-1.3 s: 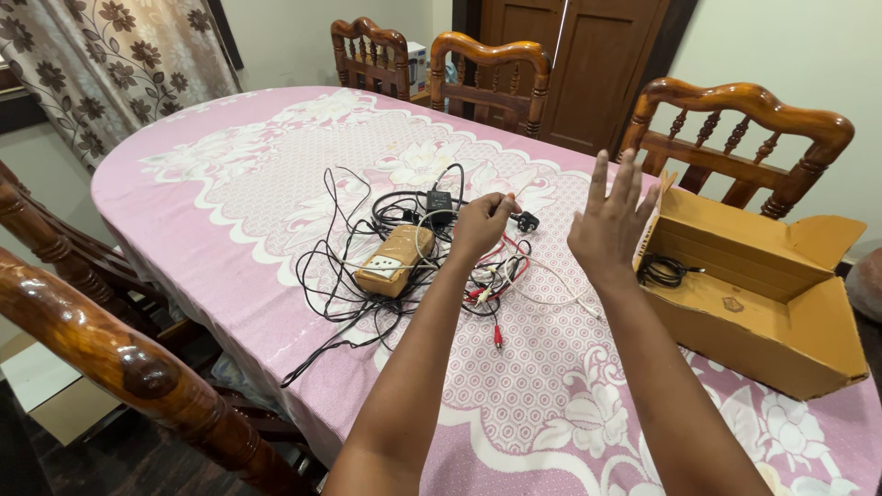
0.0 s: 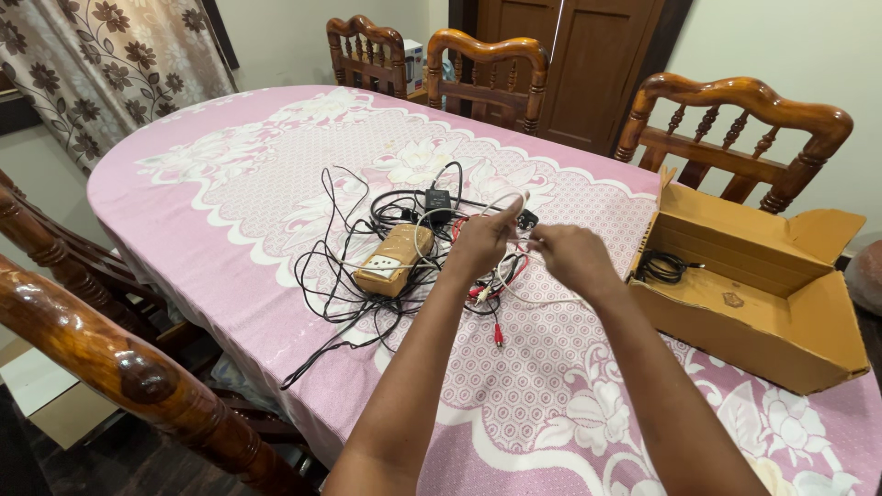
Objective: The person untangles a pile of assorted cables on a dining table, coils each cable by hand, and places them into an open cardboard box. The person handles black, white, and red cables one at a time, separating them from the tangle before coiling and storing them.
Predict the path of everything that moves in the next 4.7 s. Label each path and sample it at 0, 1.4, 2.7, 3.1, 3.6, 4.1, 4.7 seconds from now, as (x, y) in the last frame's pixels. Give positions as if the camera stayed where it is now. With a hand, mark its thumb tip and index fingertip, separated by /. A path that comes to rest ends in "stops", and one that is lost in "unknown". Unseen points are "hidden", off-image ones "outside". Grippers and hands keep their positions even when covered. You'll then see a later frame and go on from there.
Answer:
white cable: (517, 248) (513, 228) (510, 214) (524, 226) (544, 237) (503, 203) (539, 245)
left hand: (504, 228)/(523, 197) (513, 224)/(522, 193) (518, 202)/(514, 174) (526, 228)/(527, 221) (529, 229)/(541, 247) (514, 199)/(522, 184) (545, 252)/(546, 257)
right hand: (533, 245)/(536, 245) (517, 257)/(524, 258) (520, 259)/(521, 256) (546, 236)/(553, 237) (565, 226)/(563, 227) (518, 273)/(518, 264) (560, 236)/(559, 233)

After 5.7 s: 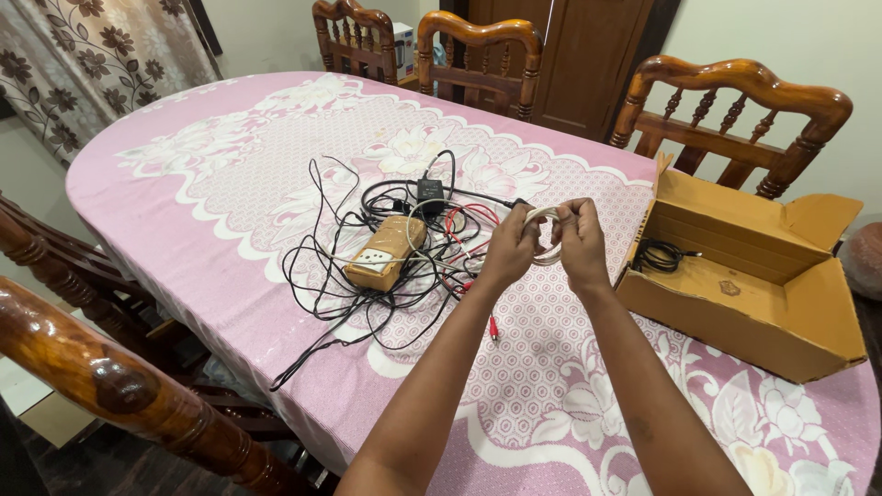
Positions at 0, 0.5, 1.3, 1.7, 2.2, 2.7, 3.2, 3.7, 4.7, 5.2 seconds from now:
white cable: (544, 236) (542, 244) (535, 239) (534, 239) (536, 244) (555, 237) (558, 233) (605, 229) (736, 255) (720, 275)
left hand: (536, 222)/(536, 222) (535, 216)/(529, 228) (527, 210)/(522, 217) (527, 209)/(528, 221) (524, 209)/(525, 213) (532, 216)/(536, 226) (541, 207)/(537, 214) (592, 199)/(588, 205) (728, 252)/(706, 256) (679, 243)/(683, 240)
right hand: (561, 208)/(558, 214) (558, 217)/(556, 216) (550, 232)/(553, 208) (550, 244)/(548, 213) (541, 253)/(539, 236) (591, 211)/(578, 216) (597, 214)/(587, 219) (609, 223)/(606, 212) (751, 251)/(752, 249) (737, 265)/(738, 267)

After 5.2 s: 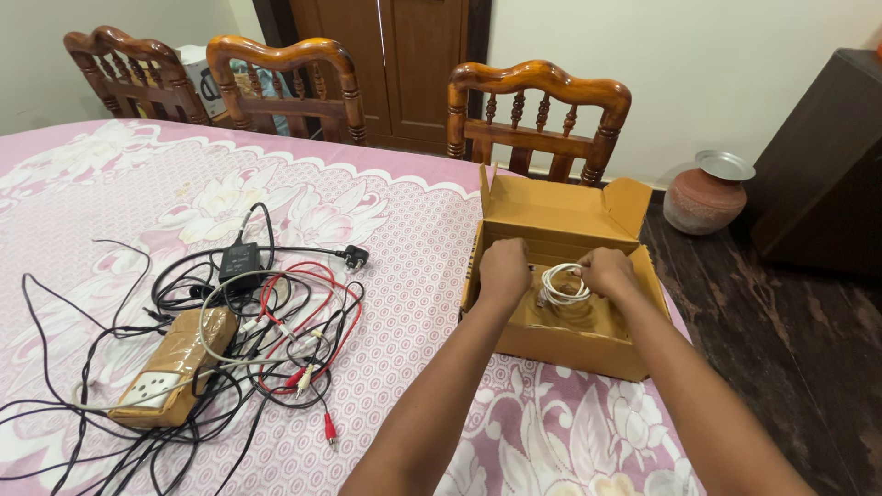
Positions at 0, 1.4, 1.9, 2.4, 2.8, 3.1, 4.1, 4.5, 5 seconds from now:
white cable: (562, 285) (547, 278) (536, 287) (535, 304) stops
red cable: (306, 320) (306, 320) (306, 320) (306, 320) (306, 320) (272, 317) (270, 293) (320, 278) (328, 356)
left hand: (518, 264)/(521, 260) (530, 288)/(525, 279) (481, 279)/(490, 244) (278, 315)/(283, 280) (203, 349)/(209, 319) (201, 347)/(206, 322) (224, 318)/(213, 290) (291, 291)/(286, 275) (338, 330)/(338, 313)
right hand: (574, 271)/(577, 271) (543, 304)/(540, 270) (541, 295)/(537, 258) (392, 304)/(380, 265) (304, 335)/(298, 316) (286, 340)/(287, 329) (304, 247)/(317, 252) (367, 285)/(362, 293) (332, 338)/(322, 300)

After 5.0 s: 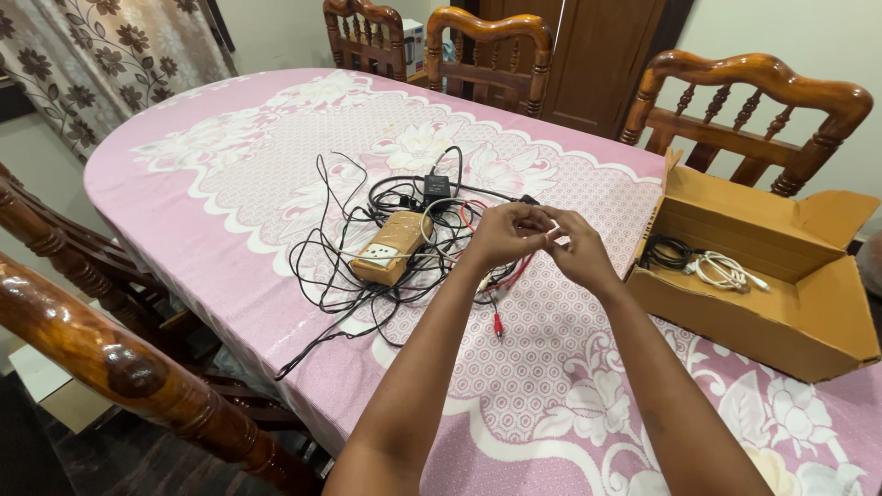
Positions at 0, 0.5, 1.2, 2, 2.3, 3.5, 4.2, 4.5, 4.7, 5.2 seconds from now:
red cable: (522, 262) (542, 216) (574, 131) (532, 210) (515, 211) (558, 233) (510, 212) (530, 234) (549, 250) (537, 227)
left hand: (546, 237)/(547, 224) (531, 212)/(534, 218) (488, 185)/(495, 212) (494, 191)/(510, 217) (494, 180)/(516, 164) (543, 224)/(565, 233) (524, 222)/(519, 192) (535, 235)/(535, 224) (537, 247)/(538, 253) (484, 194)/(493, 211)
right hand: (539, 242)/(540, 210) (563, 200)/(570, 197) (625, 70)/(620, 72) (544, 207)/(550, 182) (545, 219)/(544, 220) (571, 216)/(567, 210) (529, 258)/(528, 255) (541, 237)/(551, 232) (543, 238)/(557, 232) (560, 245)/(564, 229)

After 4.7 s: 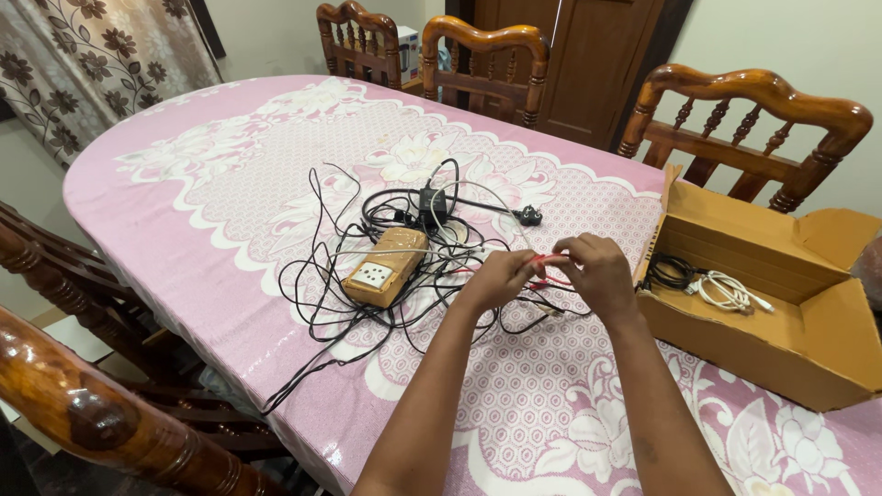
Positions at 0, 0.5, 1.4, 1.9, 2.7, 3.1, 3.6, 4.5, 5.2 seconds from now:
red cable: (549, 267) (536, 243) (524, 236) (496, 229) (545, 247) (529, 235) (514, 230) (542, 248) (530, 236)
left hand: (538, 266)/(538, 272) (483, 212)/(492, 229) (499, 216)/(510, 234) (509, 220)/(509, 213) (538, 243)/(535, 262) (514, 220)/(539, 225) (535, 240)/(532, 226) (521, 229)/(528, 254) (502, 221)/(520, 238)
right hand: (545, 259)/(559, 252) (561, 264)/(564, 247) (577, 243)/(569, 247) (509, 288)/(510, 284) (575, 228)/(580, 227) (542, 258)/(540, 252) (526, 290)/(526, 280) (560, 232)/(553, 239) (541, 242)/(532, 247)

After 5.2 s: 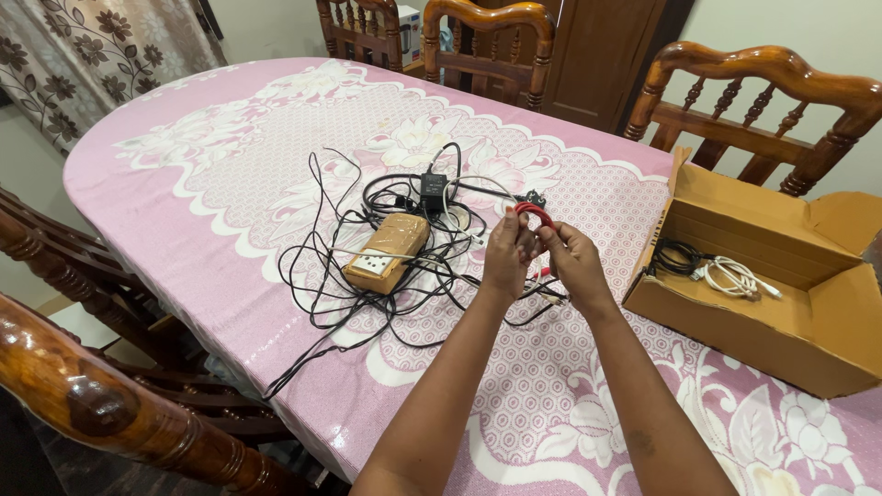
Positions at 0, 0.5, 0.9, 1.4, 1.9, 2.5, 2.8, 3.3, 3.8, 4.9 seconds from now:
red cable: (533, 225) (548, 231) (530, 231) (548, 241) (543, 240) (539, 242) (535, 239) (531, 227) (494, 226) (527, 236)
left hand: (505, 209)/(524, 226) (531, 218)/(531, 229) (505, 213)/(519, 226) (531, 223)/(532, 235) (527, 222)/(525, 234) (527, 225)/(527, 234) (521, 220)/(525, 230) (520, 217)/(518, 227) (478, 210)/(475, 214) (508, 219)/(520, 220)
right hand: (545, 231)/(536, 236) (559, 225)/(566, 220) (553, 226)/(545, 226) (581, 216)/(569, 225) (561, 228)/(561, 232) (550, 236)/(555, 225) (556, 272)/(550, 222) (535, 246)/(541, 228) (568, 241)/(562, 241) (549, 239)/(546, 233)

